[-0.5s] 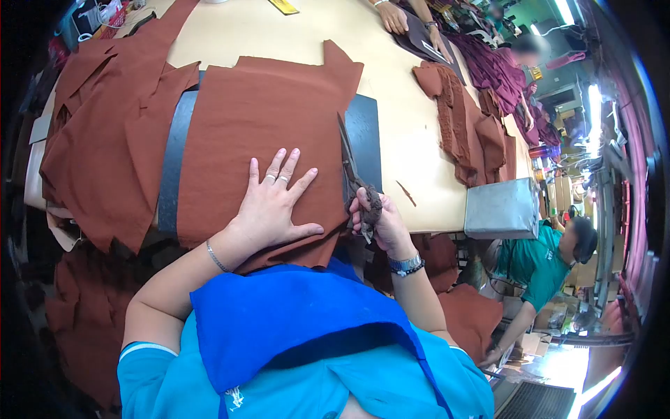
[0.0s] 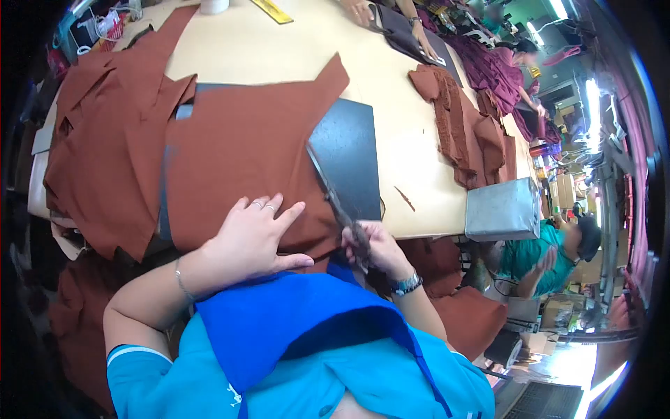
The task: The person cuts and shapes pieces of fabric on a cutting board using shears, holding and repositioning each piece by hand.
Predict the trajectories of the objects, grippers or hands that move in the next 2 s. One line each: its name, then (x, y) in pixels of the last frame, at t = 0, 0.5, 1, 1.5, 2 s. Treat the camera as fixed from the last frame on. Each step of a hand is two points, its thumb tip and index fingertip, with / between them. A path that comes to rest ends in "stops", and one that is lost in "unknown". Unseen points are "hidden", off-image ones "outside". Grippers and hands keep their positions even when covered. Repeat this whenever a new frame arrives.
large metal shears: (338, 208) (336, 223) (333, 217) (330, 214) (327, 212)
rust-brown fabric panel: (251, 166) (255, 175) (241, 175) hidden hidden
left hand: (306, 259)/(294, 202) (328, 95)/(308, 77) (296, 110)/(300, 68) unknown
right hand: (344, 229)/(344, 244) (339, 243)/(337, 254) (342, 239)/(340, 252) stops

